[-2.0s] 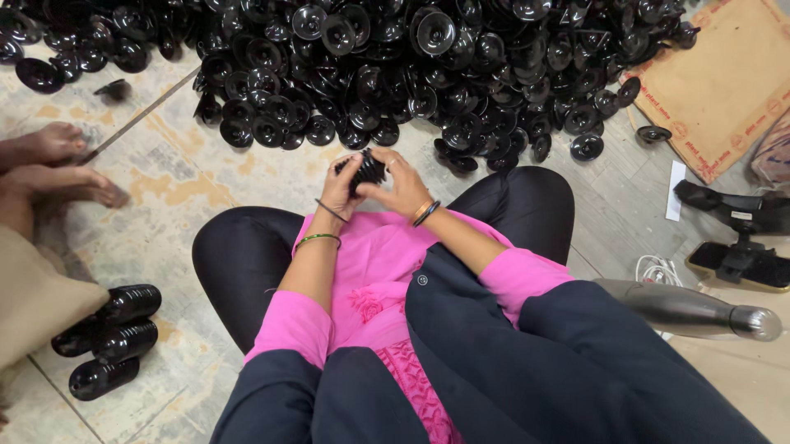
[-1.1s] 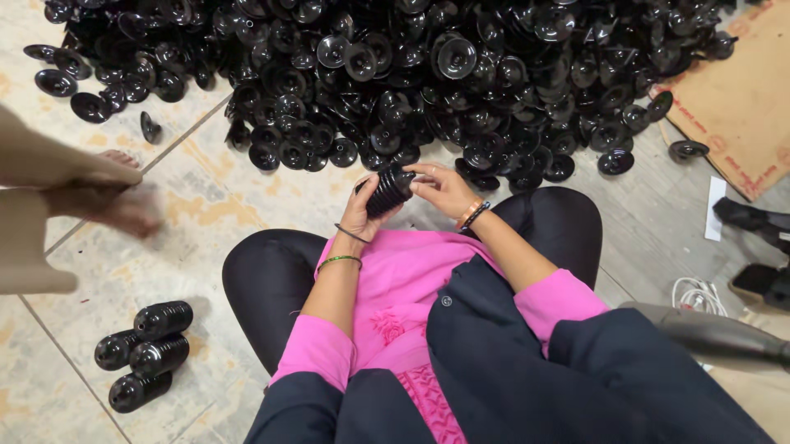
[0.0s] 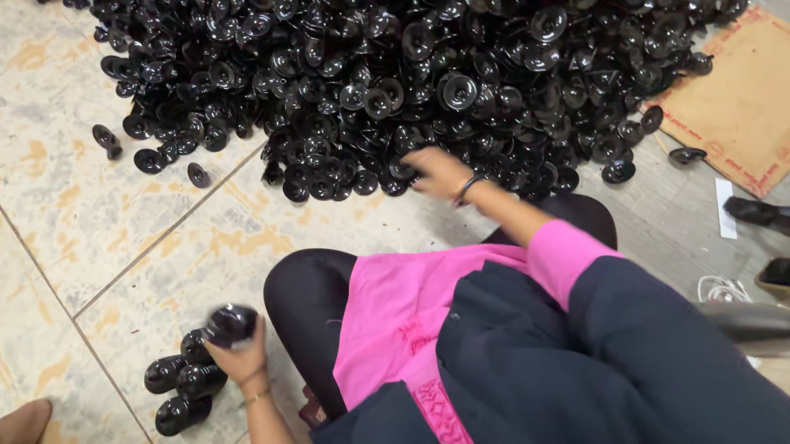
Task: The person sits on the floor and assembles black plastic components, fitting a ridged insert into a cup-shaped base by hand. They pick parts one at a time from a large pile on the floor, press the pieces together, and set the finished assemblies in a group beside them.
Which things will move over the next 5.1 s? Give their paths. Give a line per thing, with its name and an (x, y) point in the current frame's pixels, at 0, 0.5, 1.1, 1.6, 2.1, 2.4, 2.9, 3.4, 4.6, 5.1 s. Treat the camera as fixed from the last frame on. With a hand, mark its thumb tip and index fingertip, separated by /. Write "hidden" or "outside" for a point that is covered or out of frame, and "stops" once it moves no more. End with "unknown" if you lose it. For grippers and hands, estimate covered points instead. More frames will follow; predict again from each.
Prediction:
stack of black plastic discs: (231, 327) (249, 354) stops
stack of black plastic discs: hidden hidden hidden hidden (397, 211) (376, 219) (380, 221) (386, 223) (394, 220) (397, 224)
right hand: (414, 180)/(403, 154) (454, 82)/(477, 50) (455, 158)/(456, 156) (447, 151)/(448, 124) (422, 186)/(421, 173) (410, 201)/(408, 186) (438, 204)/(437, 189) (447, 188)/(446, 183) (408, 221)/(407, 198) (409, 230)/(397, 207)

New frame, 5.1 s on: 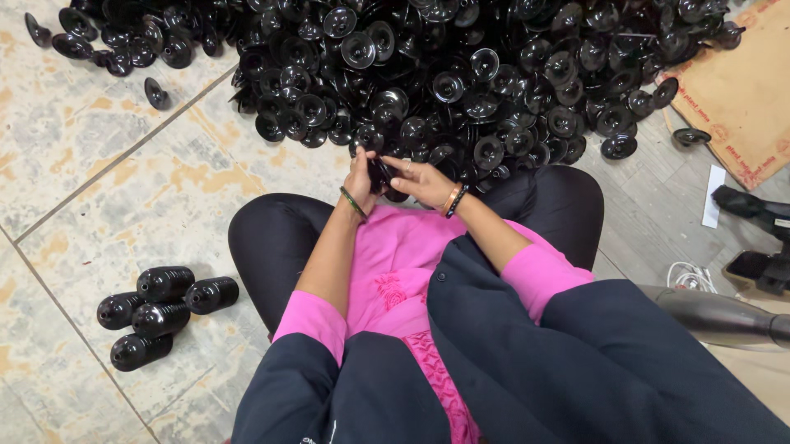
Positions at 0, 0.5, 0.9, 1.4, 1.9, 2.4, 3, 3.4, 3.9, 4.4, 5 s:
stack of black plastic discs: (378, 175) (360, 158) (334, 163) (338, 164) (343, 167) (374, 161) (363, 165) (382, 162) stops
left hand: (357, 142)/(376, 146) (356, 137)/(346, 137) (330, 132)/(320, 141) (335, 134)/(325, 143) (348, 137)/(338, 145) (378, 153)/(366, 144) (372, 148)/(355, 148) (394, 165)/(378, 149) (388, 159)/(377, 149) (396, 166)/(383, 151) (387, 159)/(376, 147)
right hand: (390, 183)/(380, 157) (386, 171)/(380, 158) (386, 173)/(382, 172) (369, 179)/(365, 179) (375, 158)/(371, 150) (392, 150)/(387, 145) (408, 150)/(406, 143) (411, 156)/(405, 154) stops

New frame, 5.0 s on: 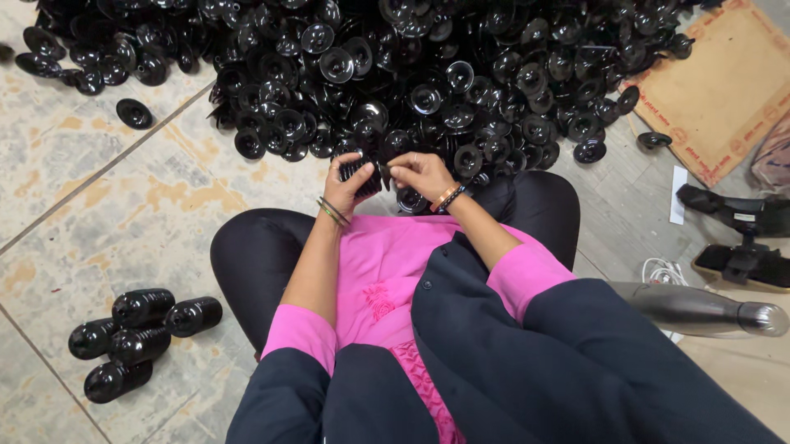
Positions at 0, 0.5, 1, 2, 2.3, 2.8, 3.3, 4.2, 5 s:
stack of black plastic discs: (362, 176) (367, 176) (354, 170) (362, 179) (361, 178) (367, 174) (370, 176) (348, 173) (381, 165)
left hand: (369, 169)/(357, 158) (371, 171)/(359, 158) (361, 164)/(345, 151) (361, 161)/(356, 155) (362, 164)/(355, 157) (376, 168)/(360, 152) (376, 171)/(364, 158) (350, 156)/(339, 152) (379, 178)/(366, 149)
right hand: (396, 169)/(392, 165) (393, 174)/(389, 166) (390, 183)/(386, 170) (411, 155)/(410, 137) (392, 179)/(385, 153) (399, 166)/(392, 167) (405, 170)/(400, 162) (401, 158)/(398, 148) (404, 146)/(400, 145)

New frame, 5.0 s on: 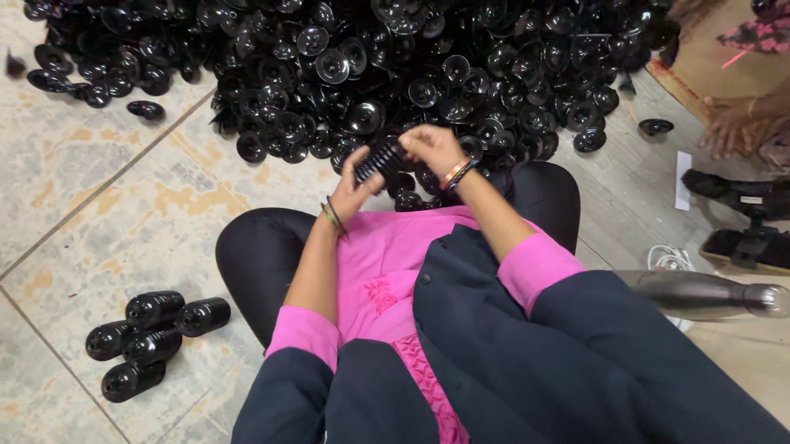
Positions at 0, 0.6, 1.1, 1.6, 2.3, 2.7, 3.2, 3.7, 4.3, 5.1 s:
stack of black plastic discs: (379, 162) (170, 318) (194, 351) (188, 348) stops
stack of black plastic discs: hidden hidden hidden (416, 162) (379, 191) (381, 197) (392, 189) (396, 190) (353, 185) (378, 188)
left hand: (379, 175)/(366, 148) (225, 304)/(165, 307) (226, 330)/(175, 370) (268, 287)/(245, 283) (366, 169)/(384, 175) (367, 167)/(377, 189) (383, 179)/(393, 177) (389, 182)/(392, 192) (359, 167)/(340, 166) (380, 172)/(379, 168)
right hand: (402, 143)/(399, 142) (374, 198)/(363, 173) (421, 120)/(433, 113) (433, 162)/(433, 163) (396, 183)/(392, 174) (397, 196)/(396, 189) (401, 189)/(400, 183) (402, 185)/(397, 181) (403, 186)/(399, 176) (393, 178)/(391, 164)

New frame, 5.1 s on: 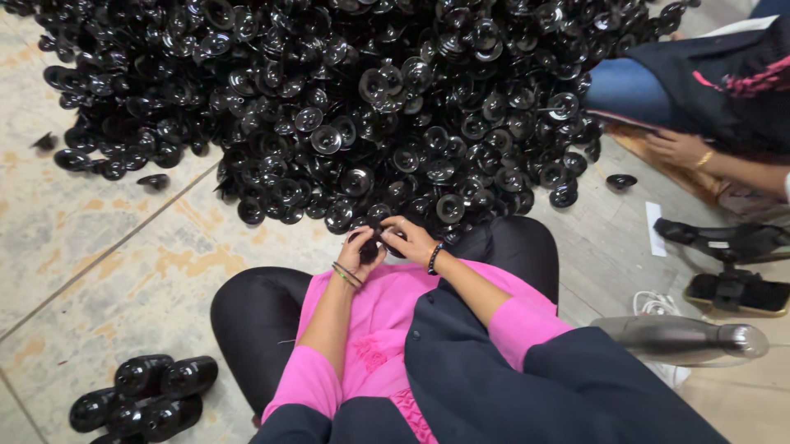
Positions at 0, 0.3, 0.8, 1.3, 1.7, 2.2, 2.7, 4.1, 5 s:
left hand: (371, 230)/(370, 226) (373, 229)/(371, 227) (371, 223)/(368, 224) (385, 234)/(386, 230) (368, 224)/(372, 225) (377, 231)/(378, 228) (349, 222)/(377, 221) (366, 225)/(358, 219) (371, 225)/(364, 219)
right hand: (383, 235)/(381, 222) (386, 239)/(388, 234) (378, 258)/(379, 246) (387, 214)/(392, 224) (377, 247)/(376, 233) (386, 242)/(383, 237) (384, 243)/(380, 237) (379, 236)/(370, 224) (388, 224)/(384, 220)

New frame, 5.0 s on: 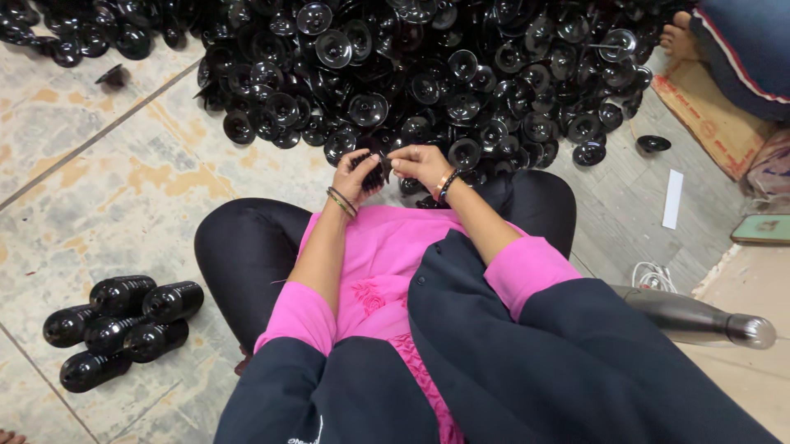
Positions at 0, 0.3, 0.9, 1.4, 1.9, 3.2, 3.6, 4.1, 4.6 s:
left hand: (375, 156)/(367, 148) (379, 163)/(370, 151) (373, 159)/(356, 153) (363, 154)/(352, 154) (364, 155)/(355, 155) (389, 173)/(378, 156) (370, 154)/(376, 149) (371, 155)/(378, 151) (362, 153)/(375, 147)
right hand: (393, 158)/(389, 152) (395, 163)/(389, 159) (389, 125)/(400, 131) (406, 122)/(415, 124) (385, 106)/(399, 109) (405, 170)/(400, 165) (403, 163)/(400, 155) (398, 171)/(400, 158) (389, 176)/(400, 153)

